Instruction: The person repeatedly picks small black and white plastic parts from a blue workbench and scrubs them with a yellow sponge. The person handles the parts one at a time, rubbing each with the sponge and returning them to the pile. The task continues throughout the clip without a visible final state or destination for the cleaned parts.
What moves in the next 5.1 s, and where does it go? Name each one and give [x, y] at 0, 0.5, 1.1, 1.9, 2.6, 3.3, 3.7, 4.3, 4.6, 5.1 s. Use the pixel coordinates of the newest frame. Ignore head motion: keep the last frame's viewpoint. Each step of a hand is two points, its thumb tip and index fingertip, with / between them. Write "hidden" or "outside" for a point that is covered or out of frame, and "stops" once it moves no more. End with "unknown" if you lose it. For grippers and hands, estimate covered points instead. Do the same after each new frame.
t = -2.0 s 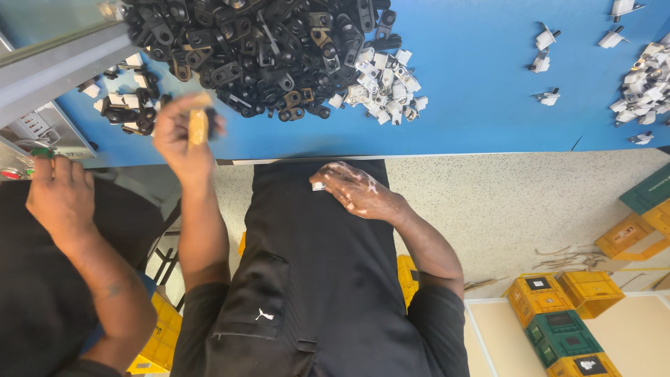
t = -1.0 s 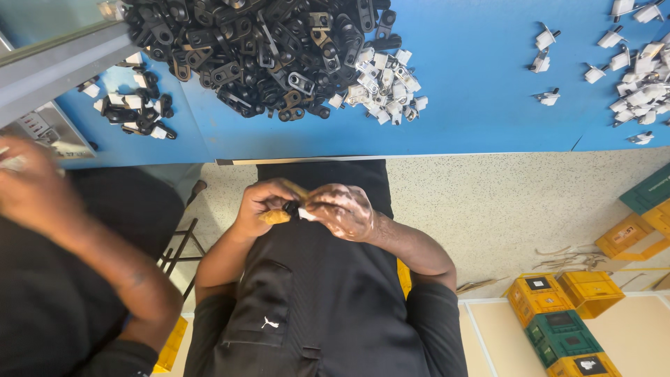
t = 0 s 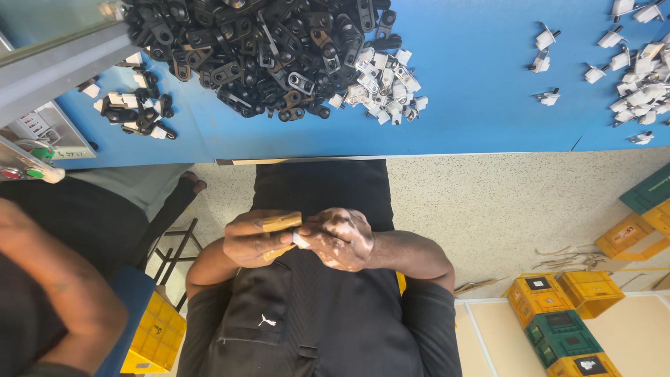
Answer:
black plastic link: [296, 218] [302, 220] [304, 222] [276, 235] [293, 250] [154, 115] stops
white plastic clip: [299, 240] [308, 231] [315, 233] [306, 249] [299, 262] [166, 122] [153, 102] stops
black plastic link: [291, 114] [291, 114] [291, 114] [291, 114] [291, 114] [291, 114] [291, 114] [295, 124] [302, 160] [317, 200]
white plastic clip: [336, 101] [336, 101] [336, 101] [336, 101] [336, 101] [336, 101] [336, 101] [340, 160] [341, 189] [332, 205]
left hand: [295, 242]/[290, 235] [300, 230]/[291, 209] [300, 235]/[290, 201] [280, 248]/[261, 228] [290, 263]/[278, 229] [161, 131]/[147, 126] [282, 134]/[276, 126] [288, 134]/[286, 131] [288, 167]/[284, 156] [310, 202]/[314, 189]
right hand: [306, 221]/[306, 228] [306, 230]/[319, 231] [310, 240]/[314, 221] [292, 242]/[286, 227] [302, 259]/[308, 251] [333, 259]/[339, 246] [342, 204]/[334, 192] [338, 144]/[336, 134] [333, 202]/[338, 184] [317, 215]/[332, 199]

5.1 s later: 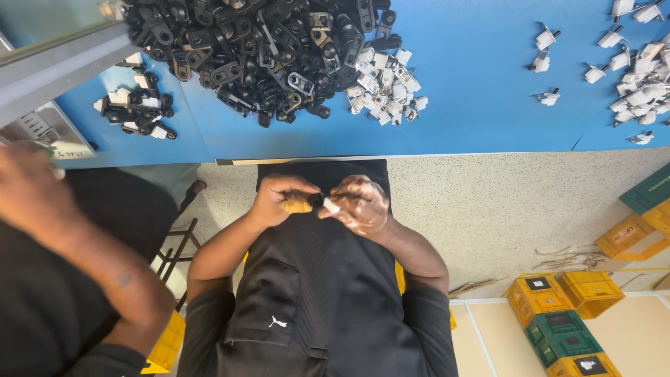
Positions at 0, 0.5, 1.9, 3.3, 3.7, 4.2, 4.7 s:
black plastic link: [315, 201] [305, 217] [302, 224] [295, 237] [238, 176] [176, 110] [176, 110]
white plastic clip: [331, 206] hidden hidden [302, 250] [246, 186] [184, 116] [184, 116]
black plastic link: [318, 110] [318, 110] [318, 110] [318, 110] [318, 110] [320, 127] [330, 135]
left hand: [309, 203]/[312, 190] [306, 220]/[307, 207] [287, 238]/[278, 220] [291, 237]/[288, 219] [167, 134]/[153, 131] [316, 131]/[320, 120] [294, 163]/[296, 146]
right hand: [316, 215]/[331, 200] [321, 221]/[316, 217] [300, 241]/[305, 228] [299, 243]/[304, 237] [352, 138]/[352, 126] [351, 133]/[346, 129] [332, 215]/[339, 202]

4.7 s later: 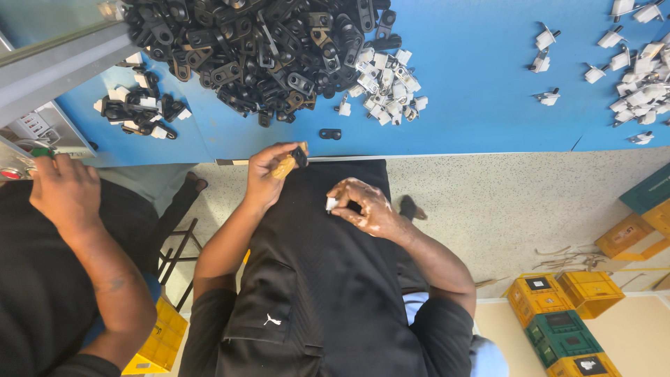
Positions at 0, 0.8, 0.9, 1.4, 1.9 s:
black plastic link: [299, 157] [307, 216] [311, 219] [334, 218] [383, 225]
white plastic clip: [332, 203] [336, 215] [336, 217] [339, 226] [388, 242]
left hand: [294, 162]/[296, 146] [307, 219]/[314, 204] [310, 223]/[314, 208] [329, 231]/[327, 212] [369, 239]/[377, 220]
right hand: [332, 215]/[339, 202] [323, 226]/[324, 223] [322, 223]/[324, 220] [333, 229]/[342, 222] [377, 242]/[395, 237]

